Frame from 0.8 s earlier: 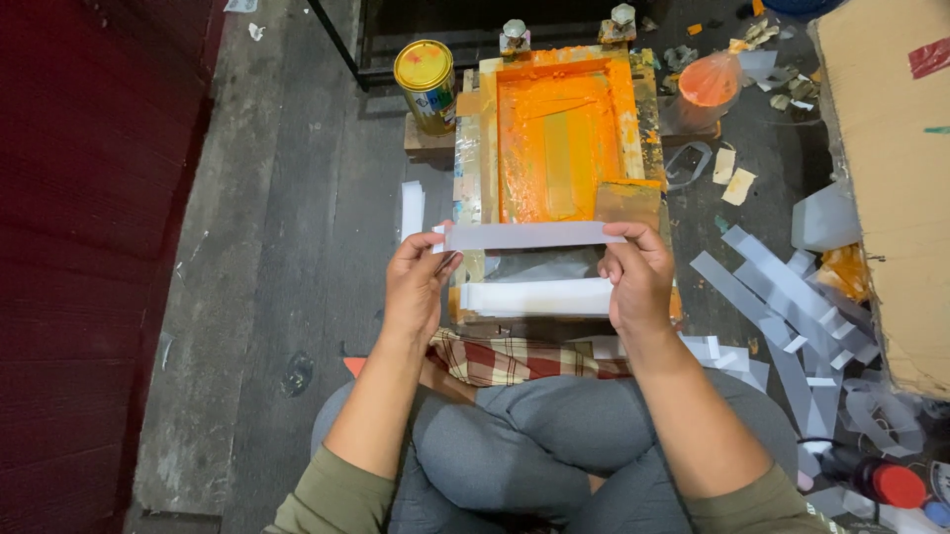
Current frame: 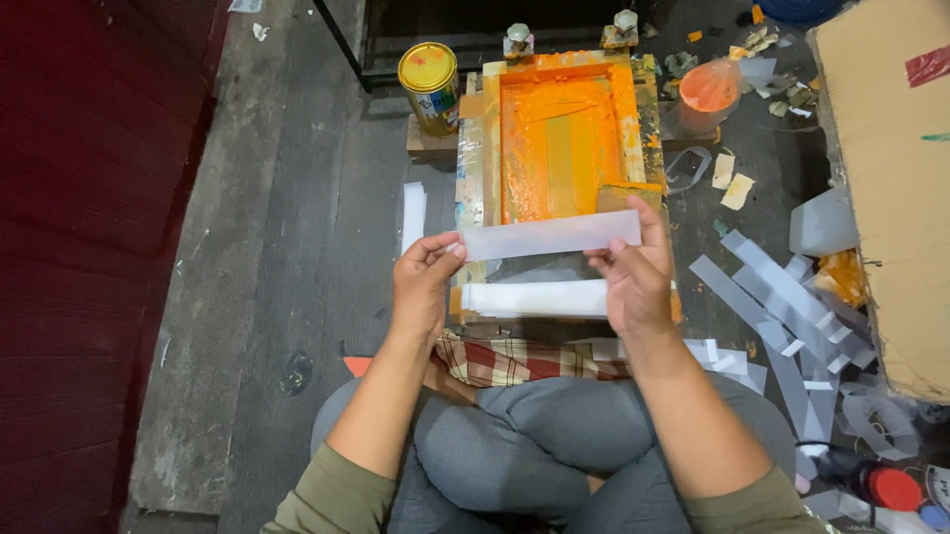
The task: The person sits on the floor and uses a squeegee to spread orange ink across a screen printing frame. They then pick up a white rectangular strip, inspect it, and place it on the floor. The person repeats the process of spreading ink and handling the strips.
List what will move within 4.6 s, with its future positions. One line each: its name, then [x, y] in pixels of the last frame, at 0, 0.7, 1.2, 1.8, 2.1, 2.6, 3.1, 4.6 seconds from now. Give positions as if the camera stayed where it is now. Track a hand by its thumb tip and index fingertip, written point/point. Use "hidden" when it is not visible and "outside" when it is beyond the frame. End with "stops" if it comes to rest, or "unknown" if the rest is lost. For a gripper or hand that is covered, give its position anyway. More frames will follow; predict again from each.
translucent white rectangular strip: [549, 236] [587, 286] [558, 276] [484, 244] [491, 247] [493, 242] [466, 263] [366, 227]
left hand: [465, 250]/[456, 235] [531, 291]/[503, 282] [474, 273]/[455, 266] [417, 251]/[396, 246] [427, 244]/[408, 241] [419, 237]/[438, 214] [525, 279]/[512, 246] [381, 265]/[391, 261]
right hand: [614, 242]/[631, 200] [532, 283]/[523, 269] [551, 268]/[543, 254] [577, 249]/[570, 235] [565, 256]/[566, 237] [570, 256]/[581, 233] [528, 287]/[542, 250] [381, 168]/[369, 162]

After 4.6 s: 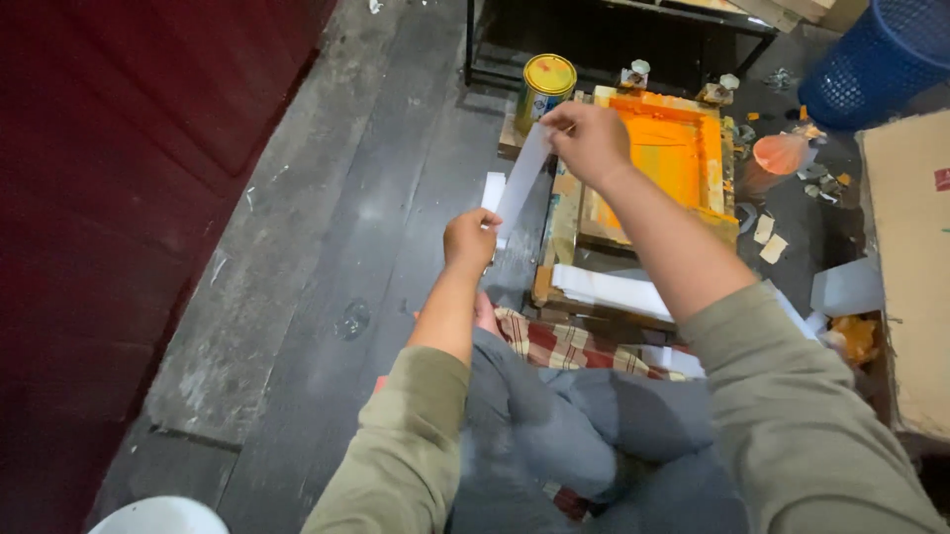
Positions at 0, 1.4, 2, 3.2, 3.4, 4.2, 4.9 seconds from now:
translucent white rectangular strip: [520, 181] [484, 213] [483, 214] [498, 224] stops
left hand: [490, 227]/[500, 226] [482, 263]/[478, 260] [483, 263]/[478, 261] [559, 222]/[541, 166] [649, 286]/[646, 212] [634, 315]/[643, 276] [628, 310]/[639, 277]
right hand: [553, 133]/[542, 126] [492, 184]/[490, 169] [489, 181]/[492, 171] [722, 279]/[767, 229] [710, 291]/[713, 259] [666, 339]/[659, 297] [663, 316]/[644, 285]

